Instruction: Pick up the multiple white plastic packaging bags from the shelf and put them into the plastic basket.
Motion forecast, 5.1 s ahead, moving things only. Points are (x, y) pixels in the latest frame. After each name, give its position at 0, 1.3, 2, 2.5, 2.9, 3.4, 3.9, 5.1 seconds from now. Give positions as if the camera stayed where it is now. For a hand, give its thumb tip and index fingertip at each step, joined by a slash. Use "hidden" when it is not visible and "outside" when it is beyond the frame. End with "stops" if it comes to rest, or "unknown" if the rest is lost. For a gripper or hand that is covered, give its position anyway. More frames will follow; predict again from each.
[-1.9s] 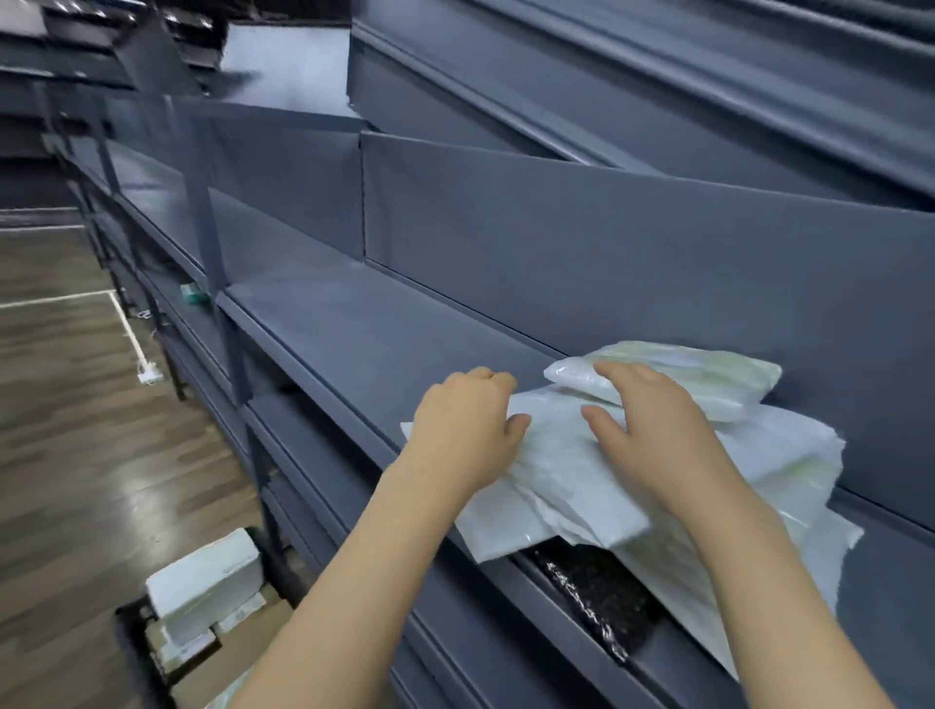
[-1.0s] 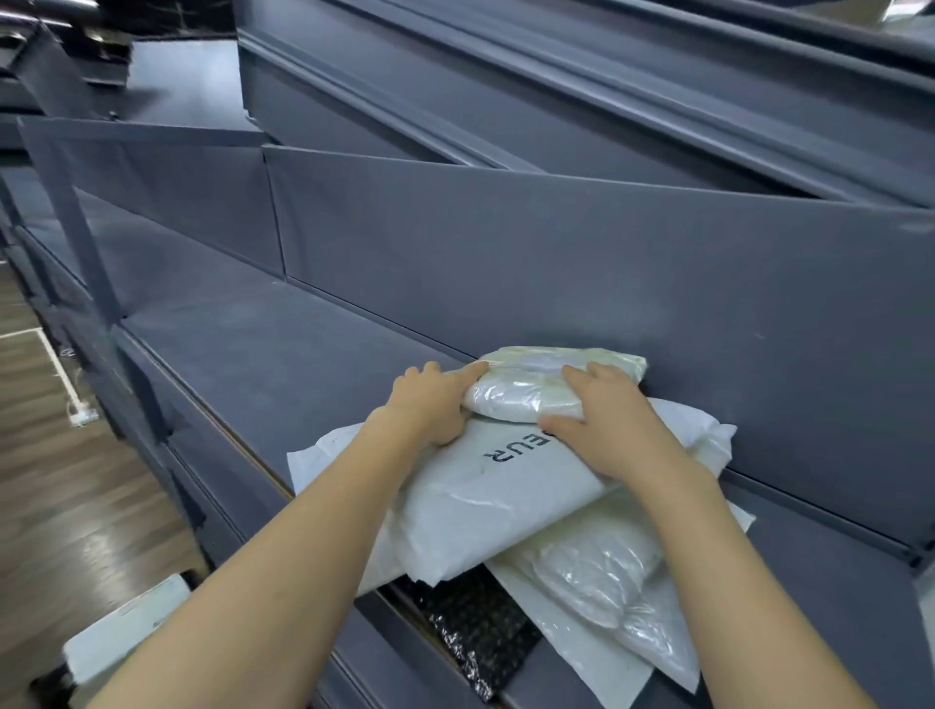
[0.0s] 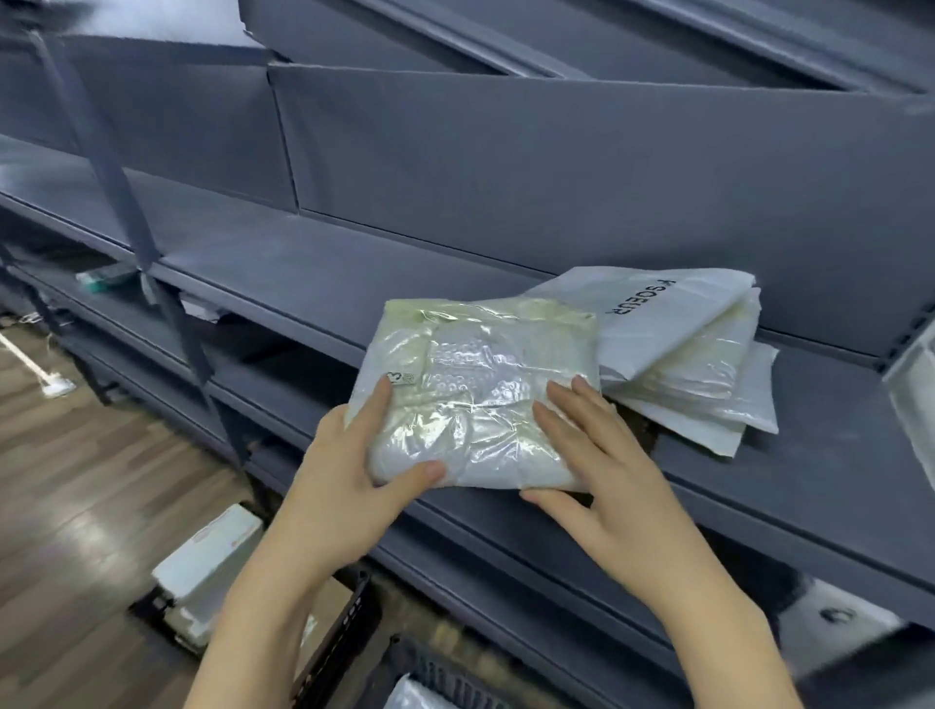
small white bubble mailer: (479, 392) (365, 483) (324, 512) (286, 497) (329, 458) (330, 423) (361, 489) (337, 495)
left hand: (452, 463)/(388, 364) (222, 561)/(203, 507) (31, 607)/(189, 531) (107, 650)/(113, 479) (181, 658)/(148, 475) (280, 570)/(262, 459) (228, 566)/(255, 497) (277, 614)/(248, 484)
right hand: (522, 483)/(531, 399) (438, 550)/(452, 489) (422, 553)/(415, 490) (336, 689)/(414, 473) (373, 598)/(452, 437) (342, 580)/(437, 431) (412, 580)/(487, 408) (352, 600)/(393, 513)

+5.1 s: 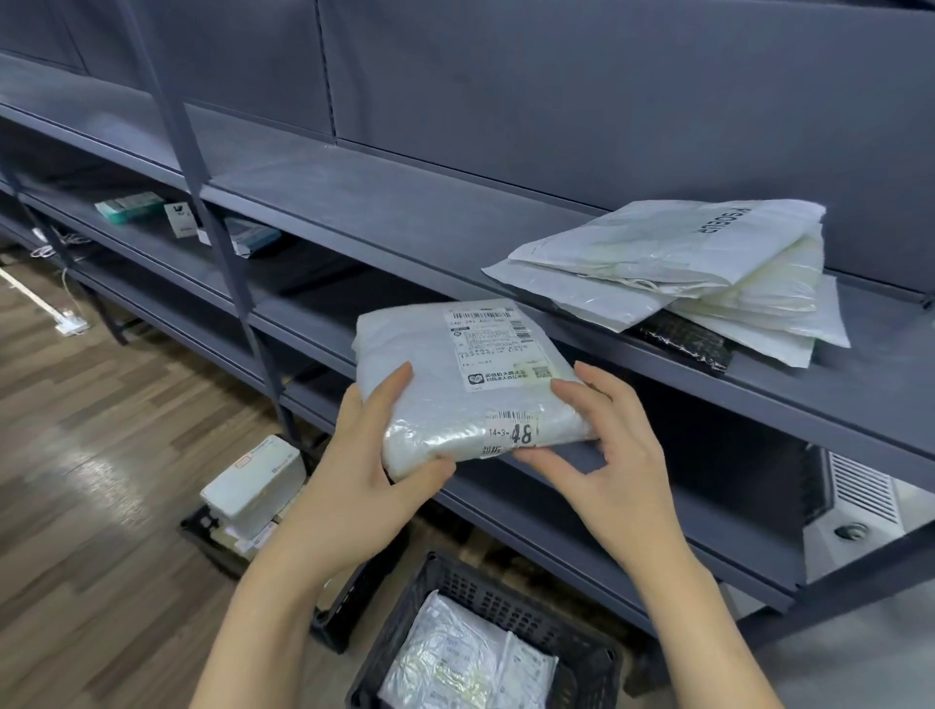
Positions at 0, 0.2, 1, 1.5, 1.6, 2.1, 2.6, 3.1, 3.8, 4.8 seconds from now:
small white bubble mailer: (465, 380) (457, 370) (548, 423) (477, 544) (473, 567) (487, 611) (501, 695) outside outside (474, 668)
left hand: (454, 459)/(412, 354) (446, 461)/(425, 358) (503, 539)/(499, 442) (453, 649)/(434, 557) (464, 661)/(435, 575) (449, 671)/(462, 606) outside/(486, 683) outside/(511, 705) outside/(496, 694) (447, 700)/(460, 639)
right hand: (512, 453)/(543, 383) (497, 476)/(566, 362) (576, 560)/(634, 445) (505, 660)/(532, 554) (497, 674)/(526, 573) (481, 697)/(523, 631) outside/(529, 706) outside outside (475, 705)/(504, 656)

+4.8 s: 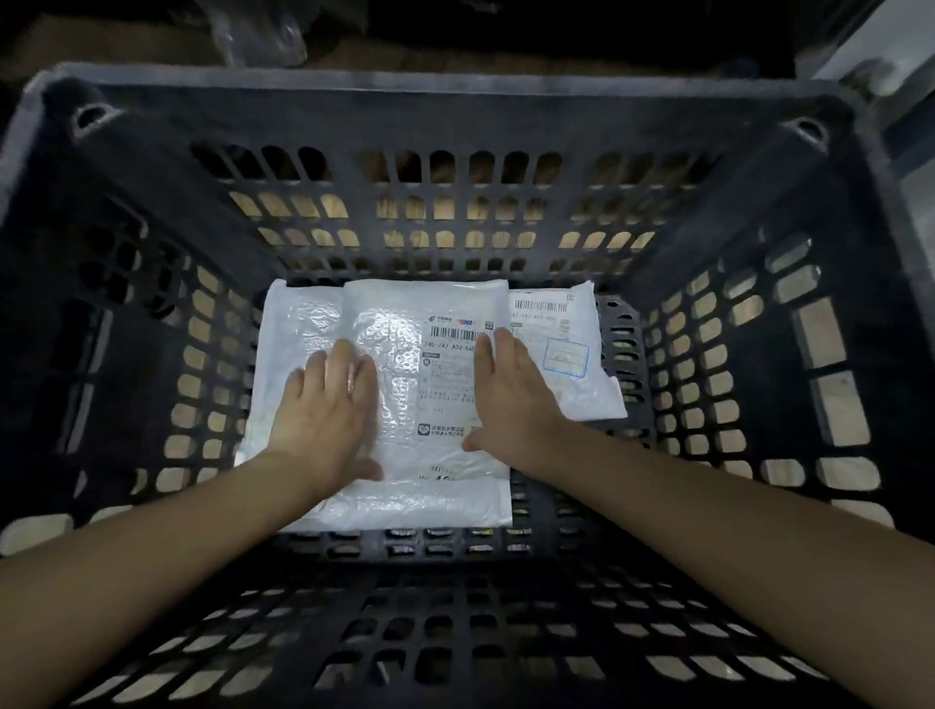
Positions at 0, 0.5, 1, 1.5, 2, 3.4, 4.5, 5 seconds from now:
left hand: (390, 465)/(368, 343) (398, 446)/(398, 337) (396, 432)/(400, 305) (401, 432)/(404, 315) (383, 432)/(393, 341) unknown
right hand: (456, 443)/(482, 329) (477, 452)/(473, 342) (470, 429)/(459, 315) (473, 431)/(462, 321) (504, 444)/(486, 345) unknown

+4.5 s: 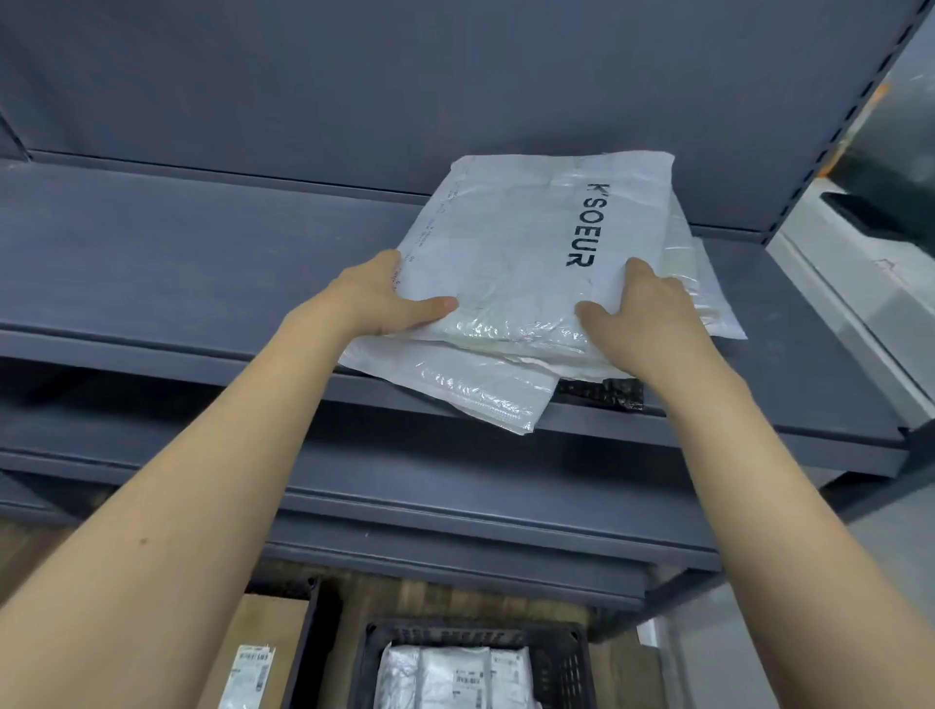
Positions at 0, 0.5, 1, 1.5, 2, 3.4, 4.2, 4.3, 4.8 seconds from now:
large white K'SOEUR mailer bag: (533, 251) (485, 349) (500, 703) outside outside outside outside hidden outside
left hand: (457, 296)/(404, 258) (388, 380)/(348, 392) outside outside outside outside outside outside outside
right hand: (585, 299)/(611, 294) (594, 404)/(627, 331) outside/(670, 632) outside outside outside outside/(321, 470) outside/(346, 446) outside/(549, 591)

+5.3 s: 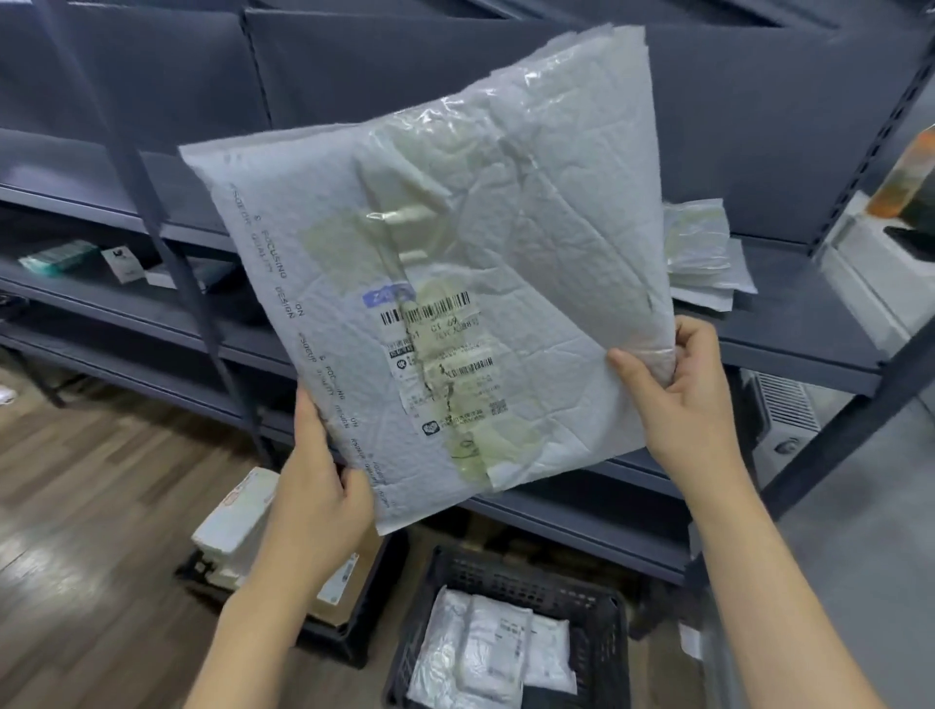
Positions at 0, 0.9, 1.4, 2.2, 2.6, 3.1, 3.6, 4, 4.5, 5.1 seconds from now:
large white K'SOEUR mailer bag: (456, 285) (323, 384) (306, 411) (485, 666) (488, 647) (484, 651) (478, 658) stops
left hand: (356, 459)/(319, 357) (292, 522)/(173, 423) (259, 526)/(178, 426) (456, 692)/(431, 614) (459, 665)/(446, 604) (451, 668)/(444, 608) (447, 668)/(437, 623) (445, 679)/(434, 627) (449, 684)/(458, 613) (446, 669)/(456, 612)
right hand: (608, 351)/(644, 328) (390, 479)/(484, 379) (354, 494)/(446, 409) (507, 699)/(571, 663) (498, 678)/(548, 653) (495, 678)/(537, 657) (490, 674)/(530, 647) (483, 686)/(523, 656) (488, 692)/(492, 624) (486, 695)/(489, 628)

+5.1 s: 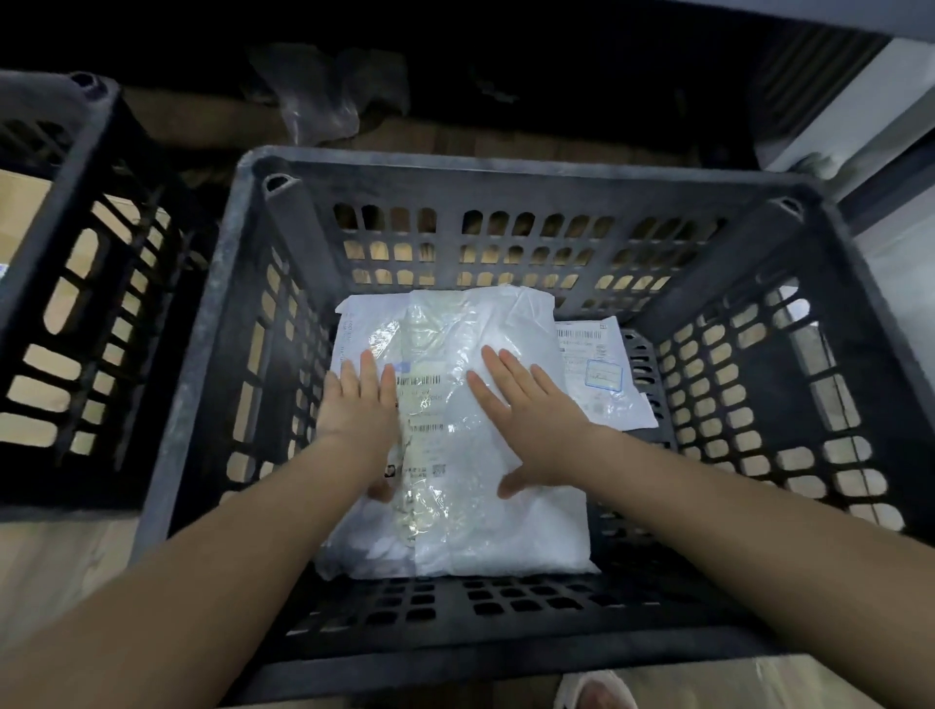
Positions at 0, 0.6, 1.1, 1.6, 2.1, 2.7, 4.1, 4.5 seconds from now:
left hand: (390, 465)/(385, 353) (457, 475)/(461, 336) (458, 479)/(469, 373) (460, 496)/(465, 381) (455, 503)/(473, 372) (405, 510)/(421, 381) unknown
right hand: (493, 487)/(473, 360) (522, 456)/(509, 324) (519, 482)/(518, 352) (505, 500)/(517, 363) (522, 514)/(518, 367) (568, 483)/(568, 361) unknown

